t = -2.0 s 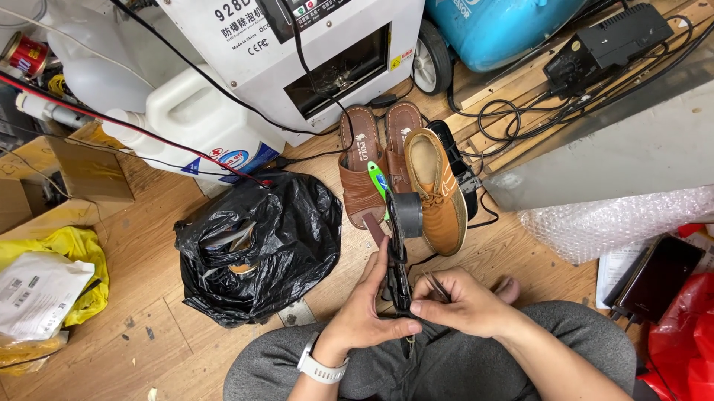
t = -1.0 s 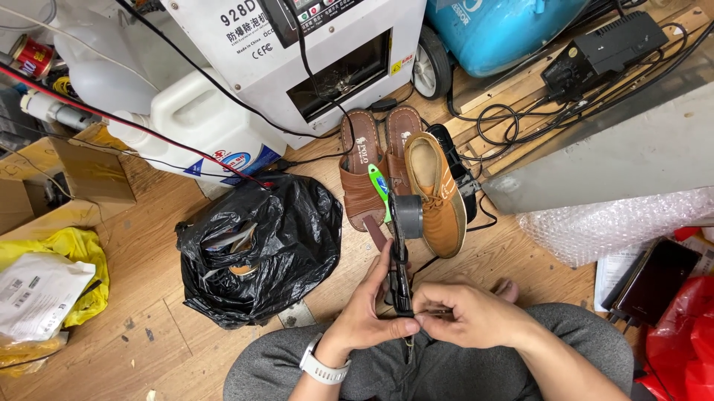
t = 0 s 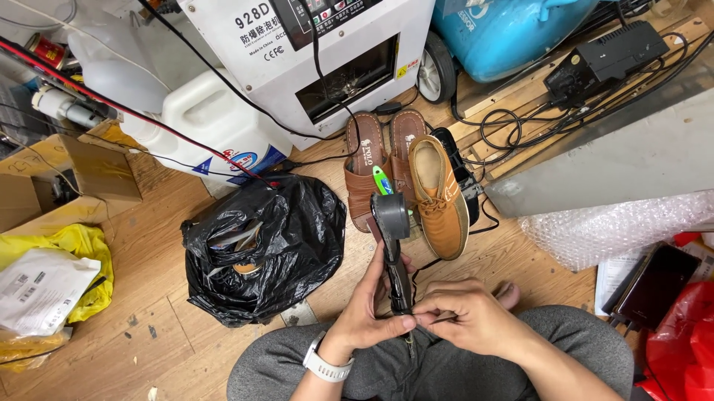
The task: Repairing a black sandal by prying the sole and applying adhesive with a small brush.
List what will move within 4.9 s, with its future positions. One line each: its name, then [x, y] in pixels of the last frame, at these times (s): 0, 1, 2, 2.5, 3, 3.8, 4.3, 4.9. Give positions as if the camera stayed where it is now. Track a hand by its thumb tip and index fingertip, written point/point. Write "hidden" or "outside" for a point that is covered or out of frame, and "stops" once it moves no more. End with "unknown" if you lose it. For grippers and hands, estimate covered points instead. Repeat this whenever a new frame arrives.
black sandal: [396, 262] [385, 258] [393, 262] [403, 272] [410, 273] [399, 257] [395, 248] [379, 242]
thin metal pry tool: [443, 320] [438, 320] [410, 301] [426, 302] [426, 281] [450, 297] hidden hidden
black elastic strap: [427, 264] [427, 264] [427, 264] hidden hidden [424, 265] [415, 257] [407, 248]
left hand: [411, 322]/[384, 243] [399, 314]/[396, 248] [406, 321]/[399, 244] [398, 322]/[414, 261] [403, 326]/[409, 255] [421, 308]/[393, 275] [407, 298]/[388, 269] [408, 286]/[378, 264]
right hand: [413, 317]/[415, 317] [419, 314]/[402, 291] [419, 300]/[423, 309] [422, 300]/[409, 283] [433, 248]/[431, 248] [425, 285]/[417, 271] [447, 281]/[397, 270] [438, 286]/[415, 278]

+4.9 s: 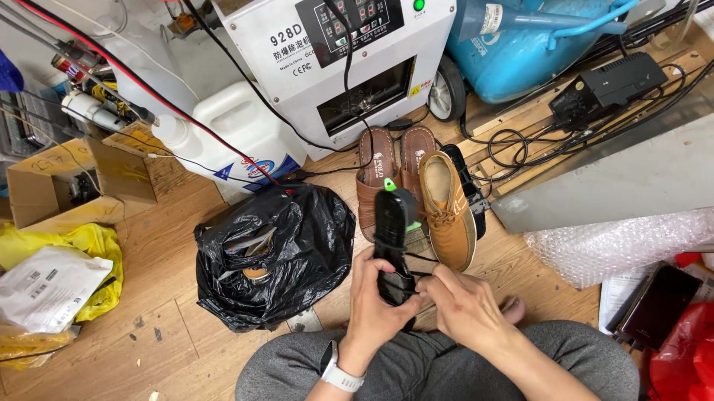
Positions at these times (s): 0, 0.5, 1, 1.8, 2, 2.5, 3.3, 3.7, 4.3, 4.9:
black sandal: [393, 251] [410, 268] [414, 269] [409, 262] [412, 266] [422, 274] [414, 267] stops
thin metal pry tool: hidden hidden [461, 288] [448, 301] [462, 304] [471, 309] [419, 304] [472, 298] [467, 300] [446, 328]
black elastic strap: [419, 257] [435, 258] [435, 258] [435, 258] [435, 258] [435, 258] [435, 258] [435, 258] [427, 286] [436, 261]
left hand: [421, 294]/[392, 271] [424, 308]/[406, 276] [419, 320]/[409, 274] [428, 318]/[409, 309] [424, 327]/[407, 313] [416, 334]/[411, 306] [419, 314]/[406, 295] [424, 316]/[405, 296] [420, 322]/[400, 293] [427, 326]/[403, 297]
right hand: [448, 296]/[426, 287] [450, 303]/[429, 295] [432, 294]/[427, 280] [423, 304]/[417, 293] [424, 302]/[418, 288] [428, 304]/[426, 283] [431, 313]/[435, 307] [439, 292]/[436, 294] [439, 287]/[439, 269] [426, 301]/[429, 299]

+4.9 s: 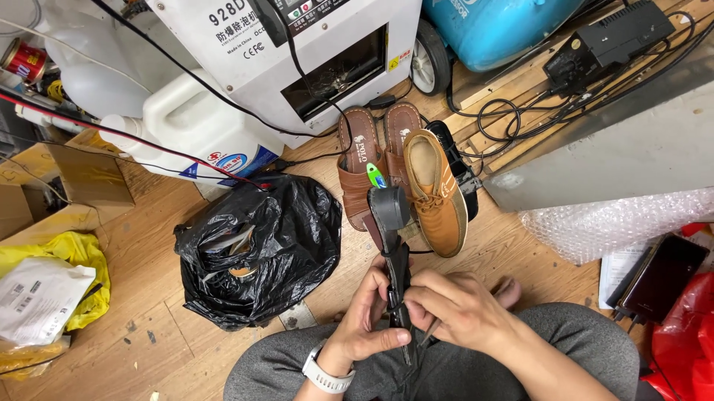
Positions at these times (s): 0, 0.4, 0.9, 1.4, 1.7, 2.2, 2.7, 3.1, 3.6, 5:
black sandal: [396, 267] [392, 265] [389, 258] [391, 261] [388, 260] [386, 261] [394, 262] [405, 275] [401, 273] [383, 277]
thin metal pry tool: [430, 332] [428, 335] [442, 295] [444, 292] [449, 286] [448, 285] [438, 288] [475, 269] [509, 277] hidden
black elastic strap: [421, 253] [421, 253] [421, 253] [421, 253] [421, 253] [421, 253] [421, 253] [417, 271] [450, 257] [486, 250]
left hand: [406, 334]/[382, 301] [387, 314]/[378, 295] [396, 309]/[383, 295] [393, 304]/[382, 292] [393, 304]/[380, 293] [390, 304]/[377, 292] [394, 310]/[380, 292] [386, 312]/[387, 286] [392, 313]/[382, 294] [380, 314]/[364, 294]
right hand: [408, 302]/[410, 301] [407, 307]/[408, 309] [403, 298]/[407, 301] [408, 295]/[410, 298] [408, 304]/[405, 296] [404, 299]/[401, 291] [397, 294]/[402, 298] [430, 281]/[425, 249] [472, 269]/[477, 230] [700, 322]/[672, 282]

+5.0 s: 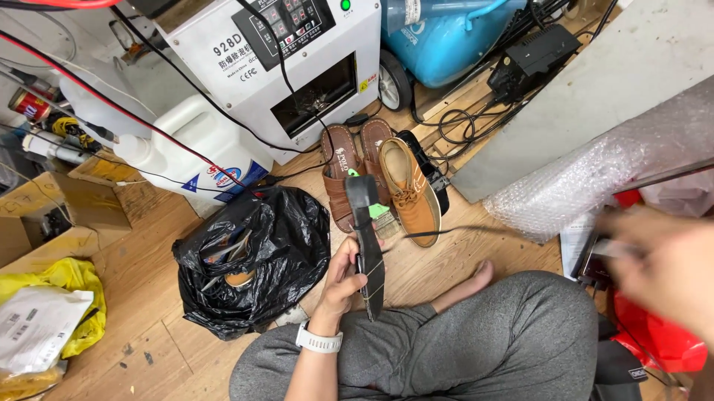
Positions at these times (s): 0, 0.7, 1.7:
black sandal: [368, 247] [366, 235] [379, 231]
black elastic strap: [457, 229] [460, 253] [460, 253]
left hand: [368, 276]/[354, 265] [366, 275]/[357, 264] [366, 265]/[376, 236]
right hand: [619, 251]/[595, 223] [386, 276]/[375, 266] [425, 227]/[405, 230]

